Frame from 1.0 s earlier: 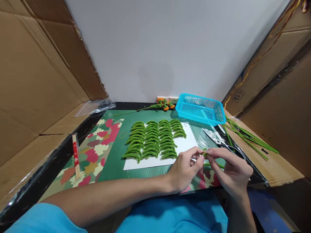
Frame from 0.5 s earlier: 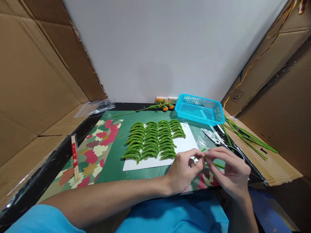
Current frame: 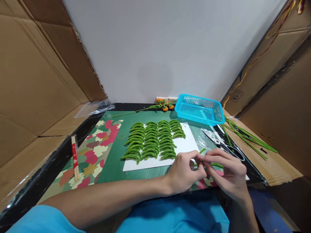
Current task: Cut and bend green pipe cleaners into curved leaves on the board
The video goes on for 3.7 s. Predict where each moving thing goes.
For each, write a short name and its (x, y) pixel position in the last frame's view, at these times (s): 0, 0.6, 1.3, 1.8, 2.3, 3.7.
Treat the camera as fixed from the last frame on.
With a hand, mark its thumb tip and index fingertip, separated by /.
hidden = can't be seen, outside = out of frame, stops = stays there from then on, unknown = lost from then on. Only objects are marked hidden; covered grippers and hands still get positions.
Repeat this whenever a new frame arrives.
small green pipe cleaner piece: (201, 159) (199, 161) (199, 165) (205, 156) (205, 150) (205, 150)
left hand: (203, 169)/(204, 168) (202, 168)/(201, 171) (208, 169)/(208, 163) (205, 158)/(204, 156) (204, 206)/(206, 206) (199, 195)/(200, 198)
right hand: (206, 163)/(200, 160) (204, 162)/(197, 160) (203, 163)/(202, 161) (211, 156)/(210, 157) (226, 143)/(223, 146) (227, 140)/(223, 138)

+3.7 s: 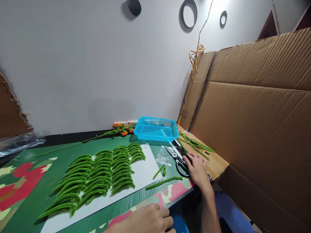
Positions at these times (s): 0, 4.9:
right hand: (184, 156)/(183, 156) (108, 82)/(110, 102)

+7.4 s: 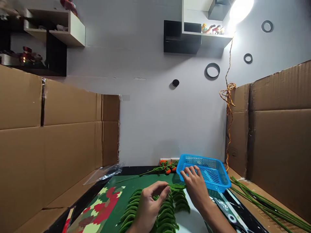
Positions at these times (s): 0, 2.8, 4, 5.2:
long green pipe cleaner: (179, 186) (177, 186) (185, 182) (193, 162)
left hand: (171, 187)/(171, 189) (166, 192)/(171, 185) (175, 188)/(179, 185) (169, 179)/(168, 176)
right hand: (187, 175)/(181, 173) (185, 176)/(181, 180) (193, 178)/(186, 178) (197, 162)/(190, 164)

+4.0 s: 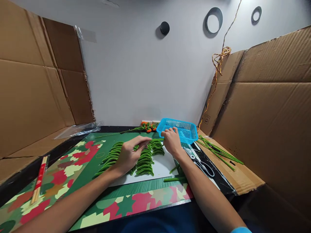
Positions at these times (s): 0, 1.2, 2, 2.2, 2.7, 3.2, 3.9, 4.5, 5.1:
long green pipe cleaner: (158, 139) (168, 123) (167, 132) (163, 135) (163, 137) stops
left hand: (148, 142)/(151, 141) (143, 136)/(143, 135) (156, 149)/(154, 149) (161, 155)/(157, 158) (159, 147)/(162, 155) (157, 147)/(164, 155) (161, 154)/(165, 155) (162, 154)/(161, 159) (160, 151)/(162, 156)
right hand: (166, 137)/(160, 137) (171, 123)/(165, 125) (170, 124)/(169, 121) (168, 126)/(168, 122) (168, 127)/(168, 123) (165, 129)/(165, 124) (165, 129)/(167, 125) (168, 126)/(166, 125) (167, 127)/(167, 125)

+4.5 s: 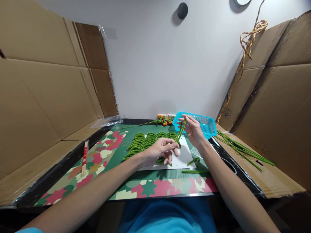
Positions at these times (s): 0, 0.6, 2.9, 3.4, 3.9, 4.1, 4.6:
long green pipe cleaner: (181, 129) (181, 129) (178, 122) (170, 122) (173, 125) stops
left hand: (179, 144)/(178, 149) (178, 141)/(179, 145) (176, 138)/(176, 144) (173, 138)/(172, 145) (172, 139)/(168, 146) (173, 139)/(169, 145) (169, 132)/(167, 136)

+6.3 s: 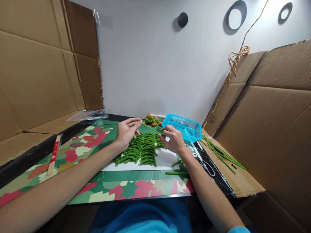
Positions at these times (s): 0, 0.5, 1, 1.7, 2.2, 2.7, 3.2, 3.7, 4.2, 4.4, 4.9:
long green pipe cleaner: (155, 127) (153, 129) (150, 131) stops
right hand: (158, 134)/(163, 140) (154, 138)/(158, 142) (153, 138)/(159, 144) (154, 137)/(157, 142) (154, 138)/(155, 141) (153, 139)/(152, 141) (153, 138)/(153, 141) (154, 138)/(153, 141) (155, 138)/(154, 143) (156, 138)/(154, 142) (154, 137)/(152, 136)

